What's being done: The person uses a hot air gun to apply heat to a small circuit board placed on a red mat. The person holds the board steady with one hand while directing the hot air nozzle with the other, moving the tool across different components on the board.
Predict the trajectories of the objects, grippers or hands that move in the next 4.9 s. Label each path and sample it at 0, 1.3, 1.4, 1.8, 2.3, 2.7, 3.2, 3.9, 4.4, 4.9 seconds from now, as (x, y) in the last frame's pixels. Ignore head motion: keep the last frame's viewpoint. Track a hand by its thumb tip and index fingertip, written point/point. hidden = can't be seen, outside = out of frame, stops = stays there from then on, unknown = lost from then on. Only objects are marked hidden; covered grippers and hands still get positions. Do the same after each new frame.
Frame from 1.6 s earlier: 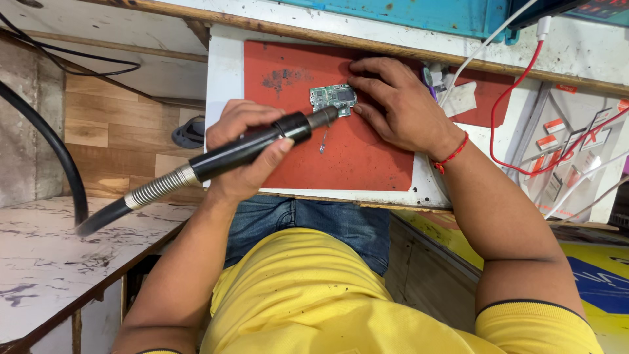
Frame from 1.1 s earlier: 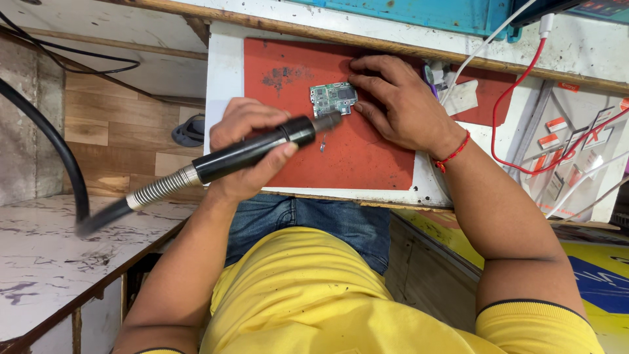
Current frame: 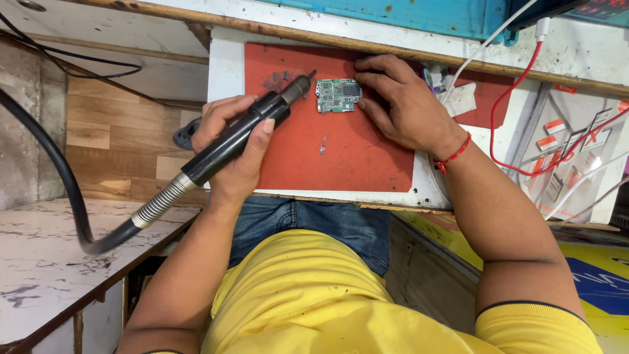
black hot air gun with hose: (236, 139) (248, 151) (240, 140) (247, 152) (242, 145) (255, 154) (252, 148) (261, 152) (246, 141) (241, 139)
left hand: (270, 122)/(250, 103) (293, 145)/(280, 119) (278, 130)/(262, 106) (286, 147)/(276, 122) (280, 133)/(267, 111) (295, 150)/(282, 122) (295, 143)/(280, 117) (305, 148)/(291, 121) (287, 130)/(271, 107) (279, 126)/(264, 106)
right hand: (361, 103)/(356, 74) (360, 104)/(354, 75) (358, 104)/(355, 75) (360, 105)/(352, 76) (358, 104)/(351, 74) (358, 105)/(353, 75) (357, 104)/(350, 74) (354, 109)/(346, 76) (356, 102)/(351, 75) (349, 118)/(347, 73)

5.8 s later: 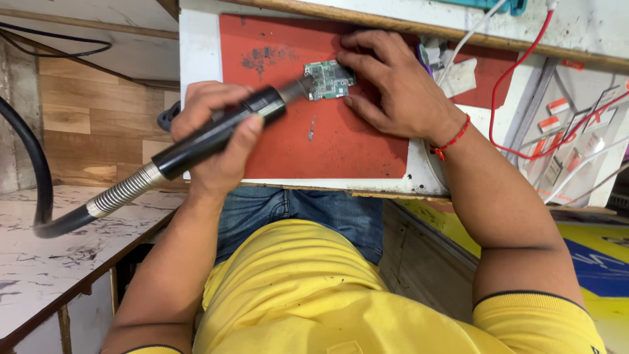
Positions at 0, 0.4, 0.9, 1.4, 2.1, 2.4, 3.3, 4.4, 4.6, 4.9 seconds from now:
black hot air gun with hose: (218, 135) (225, 144) (235, 142) (235, 137) (231, 138) (222, 128) (222, 131) (241, 142) (232, 139) (239, 147)
left hand: (259, 119)/(243, 97) (272, 135)/(259, 111) (281, 138)/(267, 112) (282, 130)/(264, 101) (279, 128)/(262, 100) (261, 109)/(243, 86) (264, 119)/(248, 93) (289, 139)/(270, 109) (278, 131)/(261, 102) (283, 145)/(269, 116)
right hand: (350, 99)/(339, 53) (360, 85)/(345, 56) (349, 99)/(341, 66) (348, 98)/(340, 66) (350, 95)/(345, 63) (349, 96)/(343, 52) (346, 96)/(331, 51) (345, 93)/(332, 55) stops

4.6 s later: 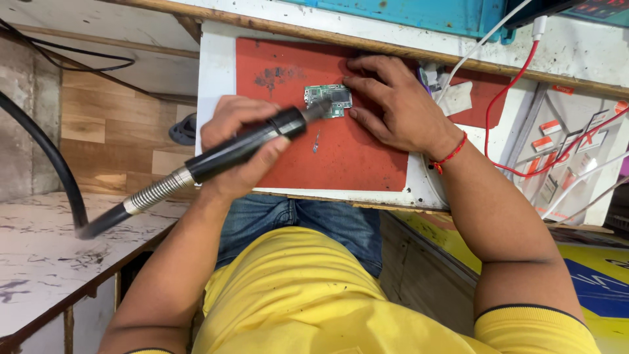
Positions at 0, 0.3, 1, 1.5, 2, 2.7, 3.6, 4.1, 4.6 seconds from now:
black hot air gun with hose: (245, 147) (251, 154) (250, 154) (248, 148) (249, 138) (236, 137) (238, 140) (235, 140) (242, 144)
left hand: (288, 140)/(273, 113) (292, 153)/(280, 126) (293, 147)/(283, 128) (288, 142)/(276, 118) (290, 131)/(275, 106) (274, 125)/(259, 103) (274, 125)/(257, 103) (271, 129)/(257, 107) (283, 138)/(268, 113)

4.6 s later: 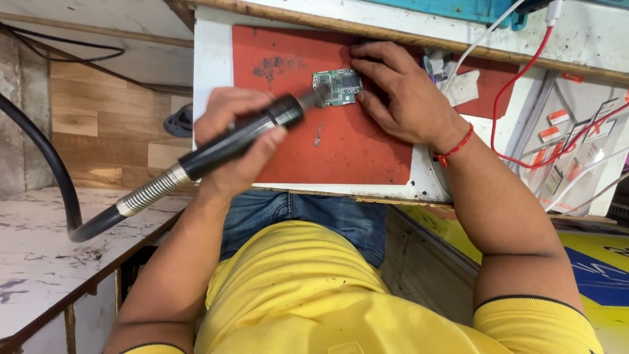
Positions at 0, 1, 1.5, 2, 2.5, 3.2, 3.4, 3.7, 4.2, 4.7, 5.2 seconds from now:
black hot air gun with hose: (240, 139) (248, 147) (238, 138) (248, 147) (241, 140) (246, 144) (249, 145) (251, 146) (250, 145) (242, 141) (234, 135)
left hand: (282, 132)/(266, 106) (295, 146)/(280, 116) (280, 125)/(261, 103) (290, 143)/(278, 117) (283, 132)/(272, 110) (290, 139)/(277, 114) (294, 146)/(281, 120) (295, 142)/(281, 116) (291, 142)/(279, 117) (284, 136)/(272, 112) (272, 121)/(258, 101)

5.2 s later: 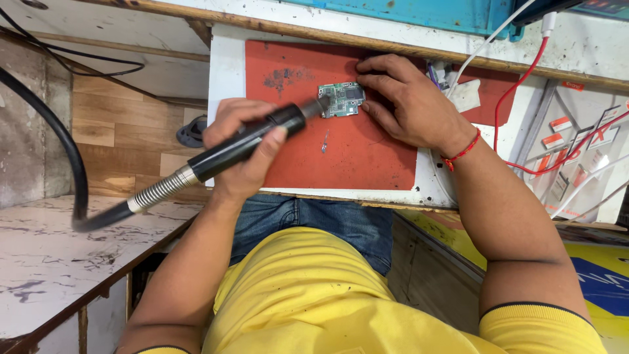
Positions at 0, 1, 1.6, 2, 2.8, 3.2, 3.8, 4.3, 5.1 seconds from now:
black hot air gun with hose: (246, 144) (243, 142) (245, 140) (255, 147) (248, 137) (255, 152) (251, 147) (256, 153) (248, 138)
left hand: (282, 131)/(269, 112) (278, 131)/(265, 109) (283, 129)/(268, 108) (294, 141)/(282, 117) (284, 126)/(267, 102) (292, 142)/(280, 118) (291, 138)/(277, 116) (301, 139)/(286, 113) (289, 119)/(273, 96)
right hand: (366, 106)/(358, 79) (362, 105)/(355, 78) (358, 109)/(351, 82) (359, 106)/(354, 78) (358, 110)/(351, 81) (359, 107)/(352, 79) (358, 107)/(352, 78) (360, 109)/(353, 81) (356, 116)/(350, 85)

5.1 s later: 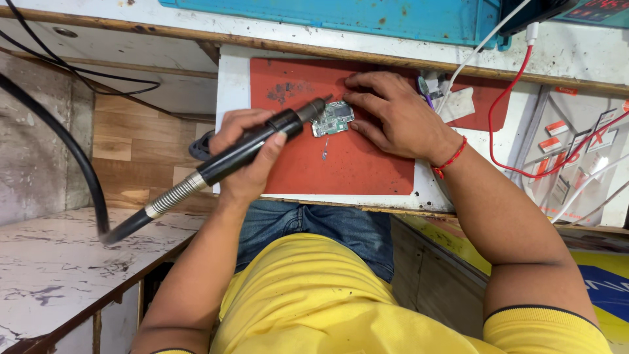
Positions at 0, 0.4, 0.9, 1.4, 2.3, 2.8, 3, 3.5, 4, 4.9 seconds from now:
black hot air gun with hose: (249, 148) (257, 161) (258, 162) (251, 156) (254, 157) (252, 159) (245, 154) (246, 157) (253, 159) (247, 153)
left hand: (287, 130)/(272, 109) (302, 149)/(291, 125) (301, 150)/(288, 128) (292, 138)/(276, 116) (292, 150)/(280, 128) (297, 146)/(283, 123) (287, 132)/(274, 114) (288, 141)/(275, 123) (292, 149)/(279, 126) (283, 134)/(268, 115)

